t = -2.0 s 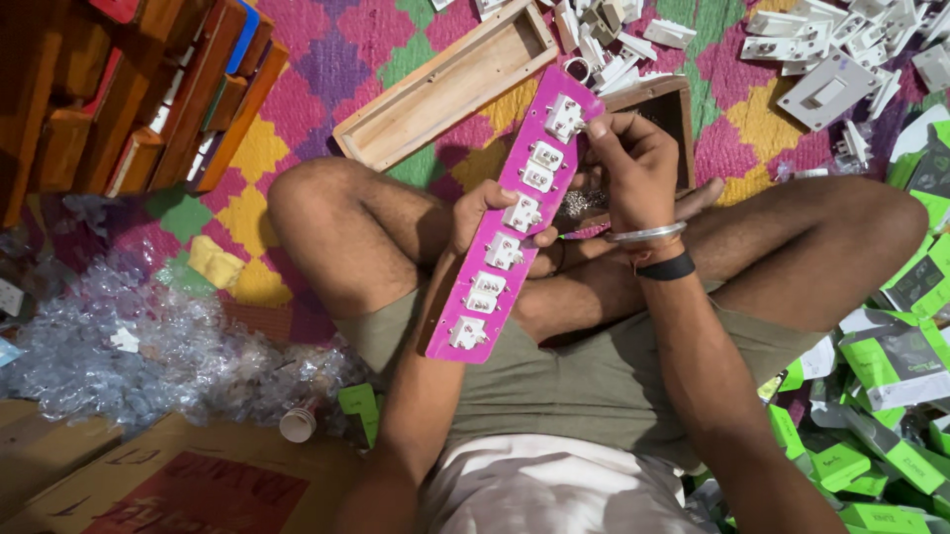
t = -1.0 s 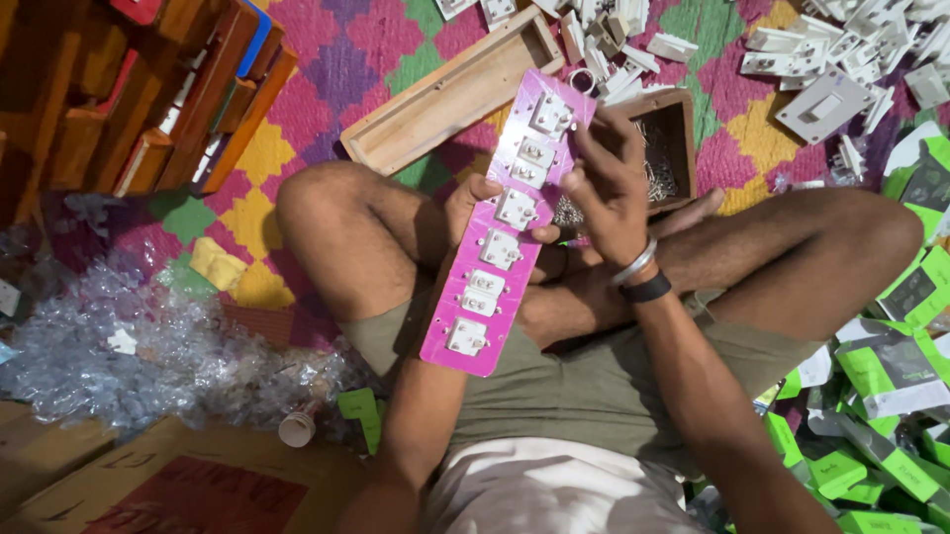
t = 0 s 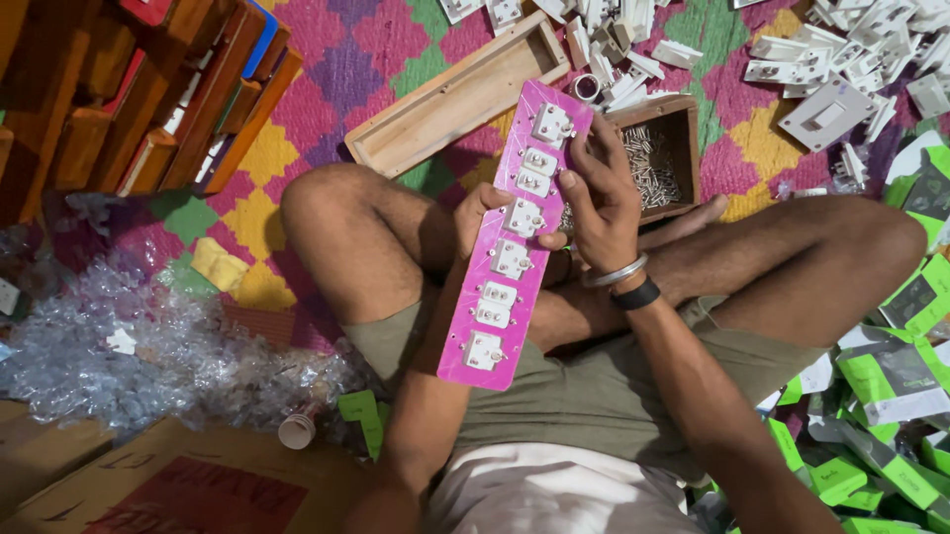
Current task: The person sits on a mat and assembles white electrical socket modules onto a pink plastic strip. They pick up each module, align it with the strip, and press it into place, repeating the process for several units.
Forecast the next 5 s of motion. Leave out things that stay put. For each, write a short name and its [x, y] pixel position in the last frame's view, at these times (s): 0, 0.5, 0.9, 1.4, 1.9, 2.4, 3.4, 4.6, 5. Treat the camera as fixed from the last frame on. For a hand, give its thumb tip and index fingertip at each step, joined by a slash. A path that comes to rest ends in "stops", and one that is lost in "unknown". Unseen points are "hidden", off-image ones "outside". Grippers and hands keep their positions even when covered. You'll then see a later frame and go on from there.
pink plate filled with white modules: [517, 234] [516, 236] [519, 234] [532, 234] [503, 216] [503, 215] [523, 234] [525, 245] [538, 229]
left hand: [506, 190]/[552, 177] [506, 196]/[563, 180] [505, 195]/[557, 183] [519, 207]/[569, 183] [489, 185]/[533, 152] [494, 181]/[536, 151] [524, 198]/[567, 194] [513, 211]/[555, 251] [521, 213]/[584, 224]
right hand: [562, 173]/[569, 136] [564, 172]/[573, 149] [564, 174]/[575, 136] [563, 176]/[586, 116] [594, 153]/[596, 133] [570, 190]/[571, 183] [595, 143]/[593, 139] [606, 164]/[617, 149] [605, 155]/[615, 144]

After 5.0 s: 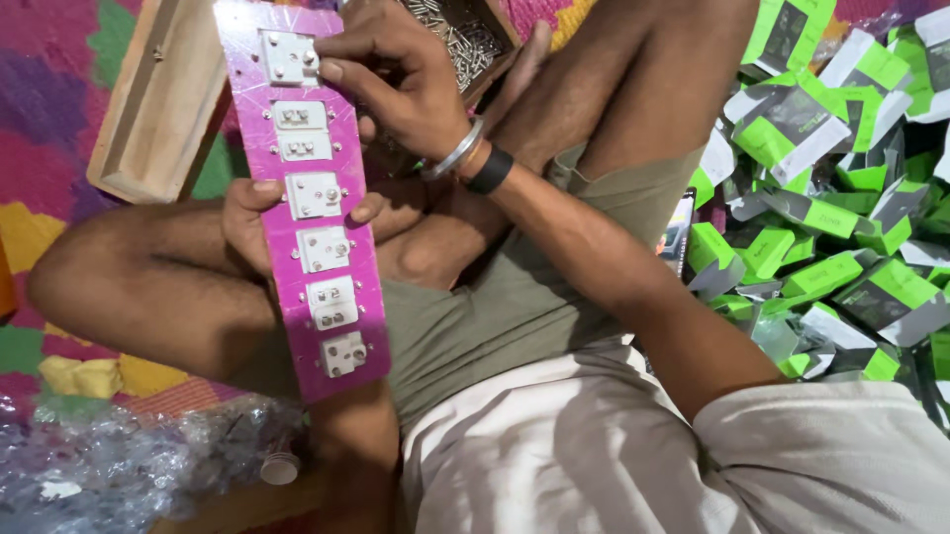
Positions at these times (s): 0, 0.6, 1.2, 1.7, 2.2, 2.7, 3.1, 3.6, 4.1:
pink plate filled with white modules: [310, 196] [294, 209] [265, 208] [277, 197] [275, 202] [282, 194] [336, 206] [329, 223] [331, 221]
left hand: [271, 191]/[365, 160] [244, 195]/[331, 175] [216, 191]/[276, 106] [230, 181]/[263, 116] [230, 183]/[246, 111] [253, 176]/[300, 115] [325, 193]/[337, 118] [323, 209]/[315, 106] [326, 209]/[317, 98]
right hand: [329, 72]/[333, 54] [322, 134]/[316, 61] [367, 113]/[373, 102] [367, 130]/[378, 129] [366, 146]/[360, 135] [352, 97]/[347, 82] [337, 60]/[343, 40] [338, 80]/[339, 68] [335, 82]/[339, 65]

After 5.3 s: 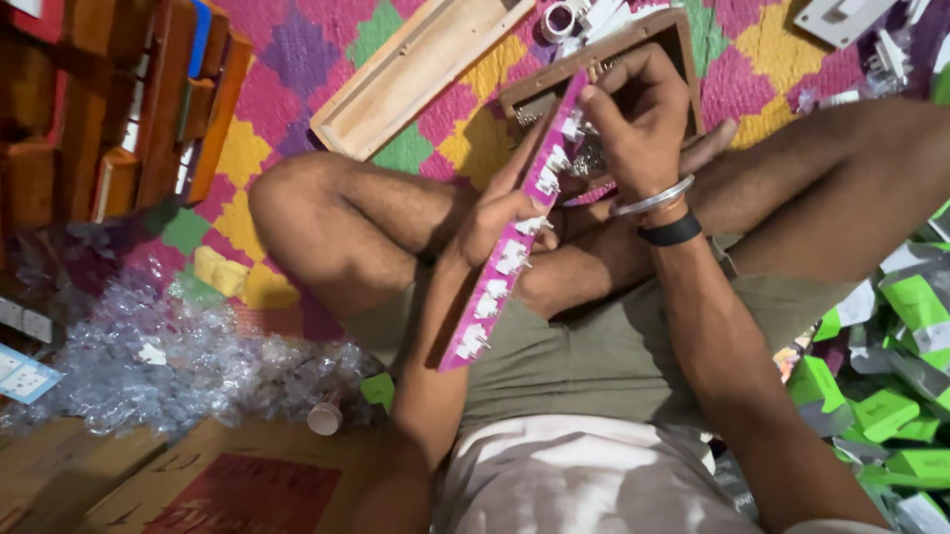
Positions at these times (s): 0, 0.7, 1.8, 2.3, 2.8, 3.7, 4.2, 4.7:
pink plate filled with white modules: [521, 225] [401, 44] hidden hidden hidden hidden hidden hidden
long shallow wooden box: [419, 71] [435, 91] hidden hidden hidden hidden hidden hidden
left hand: [534, 213]/[553, 111] [456, 70]/outside unknown
right hand: [582, 92]/[607, 84] [653, 47]/[653, 50] [565, 83]/[579, 65] [568, 66]/[579, 49] [704, 50]/[730, 20] outside outside outside

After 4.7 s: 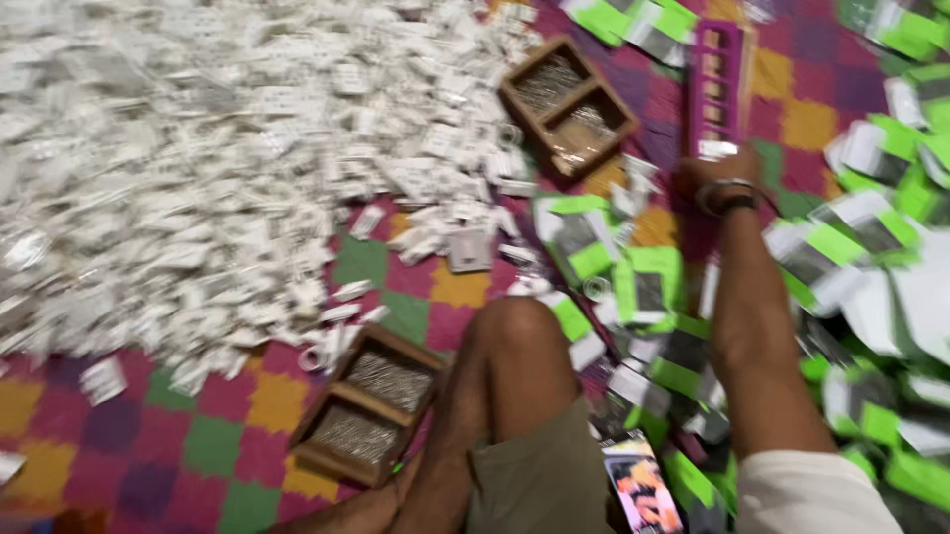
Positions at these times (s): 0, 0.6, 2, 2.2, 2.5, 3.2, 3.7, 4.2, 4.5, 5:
pink plate with empty slots: [715, 92] outside outside outside outside [98, 466] [109, 488] outside outside outside
long shallow wooden box: [742, 89] [197, 455] [220, 478] stops
white switch module: hidden hidden hidden hidden hidden hidden [342, 289] [302, 430] [292, 461] [306, 456]
right hand: [685, 154]/[743, 143] [355, 494]/[334, 427] [355, 356]/[345, 356] [384, 328]/[373, 331] [363, 319]/[355, 324] [328, 277]/[330, 268] [326, 271]/[332, 261] [309, 449]/[301, 412] [307, 475]/[295, 460] [315, 459]/[312, 451]

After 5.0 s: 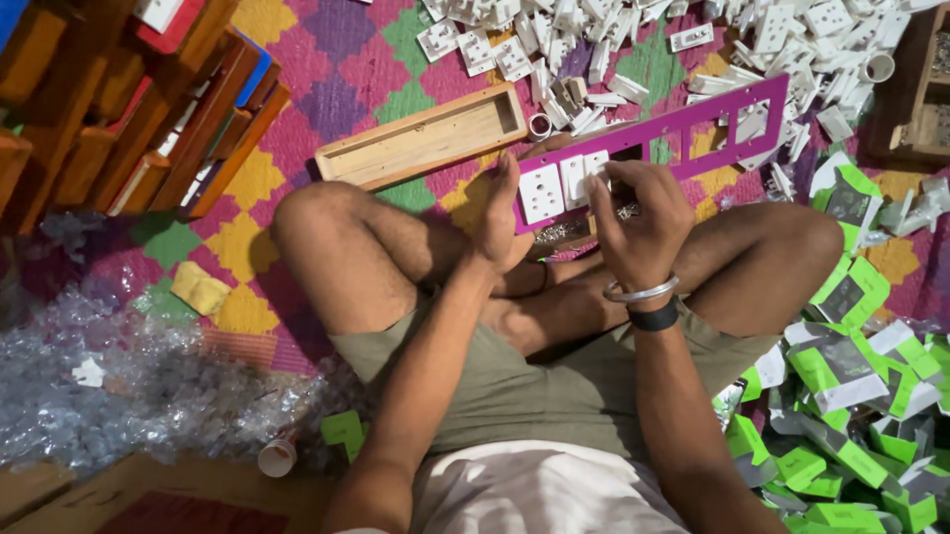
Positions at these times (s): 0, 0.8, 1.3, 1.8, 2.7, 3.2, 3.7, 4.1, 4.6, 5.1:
pink plate with empty slots: [653, 150] [625, 119] [621, 139] [590, 102] [589, 119] [606, 126] [602, 112] [597, 117] [609, 139] [619, 155]
white switch module: [597, 169] [563, 150] [560, 165] [534, 135] [547, 142] [564, 147] [554, 141] [551, 147] [568, 160] [581, 176]
left hand: [505, 157]/[563, 142] [464, 139]/[522, 116] [459, 148]/[521, 128] [432, 131]/[490, 104] [458, 134]/[511, 110] [478, 137]/[528, 113] [462, 139]/[516, 114] [460, 138]/[514, 115] [483, 144]/[535, 124] [515, 157]/[560, 147]
right hand: [597, 179]/[612, 169] [688, 438]/[721, 412] [774, 279]/[789, 274] [601, 189]/[602, 184] [624, 175]/[611, 160] [586, 173]/[579, 164] [593, 171]/[604, 178] [608, 192]/[610, 188] [611, 173]/[616, 174] [593, 162]/[598, 156]

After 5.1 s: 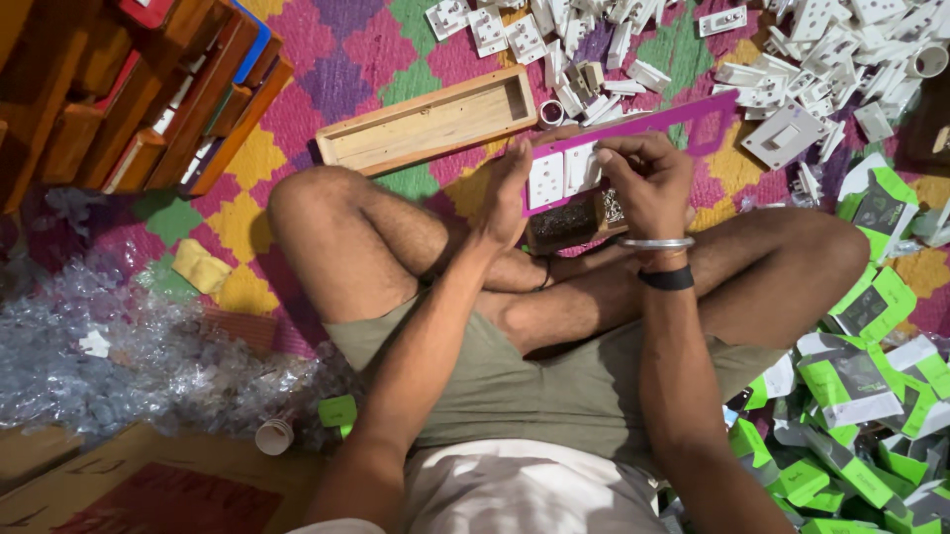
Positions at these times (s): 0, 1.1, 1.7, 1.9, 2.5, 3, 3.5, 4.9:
pink plate with empty slots: [631, 144] [611, 163] [556, 141] [562, 143] [538, 112] [545, 86] [575, 93] [571, 89]
white switch module: [591, 165] [596, 162] [567, 132] [570, 133] [540, 109] [536, 98] [560, 118] [556, 117]
left hand: [523, 144]/[570, 134] [584, 237]/[610, 180] [508, 153]/[544, 134] [512, 156]/[549, 136] [483, 127]/[533, 116] [481, 123]/[528, 112] [500, 135]/[537, 132] [493, 136]/[536, 130]
right hand: [604, 151]/[609, 145] [658, 129]/[666, 122] [728, 459]/[746, 421] [709, 476]/[727, 436] [576, 211]/[584, 211] [553, 205]/[552, 199] [586, 133]/[584, 130] [573, 153]/[580, 122]

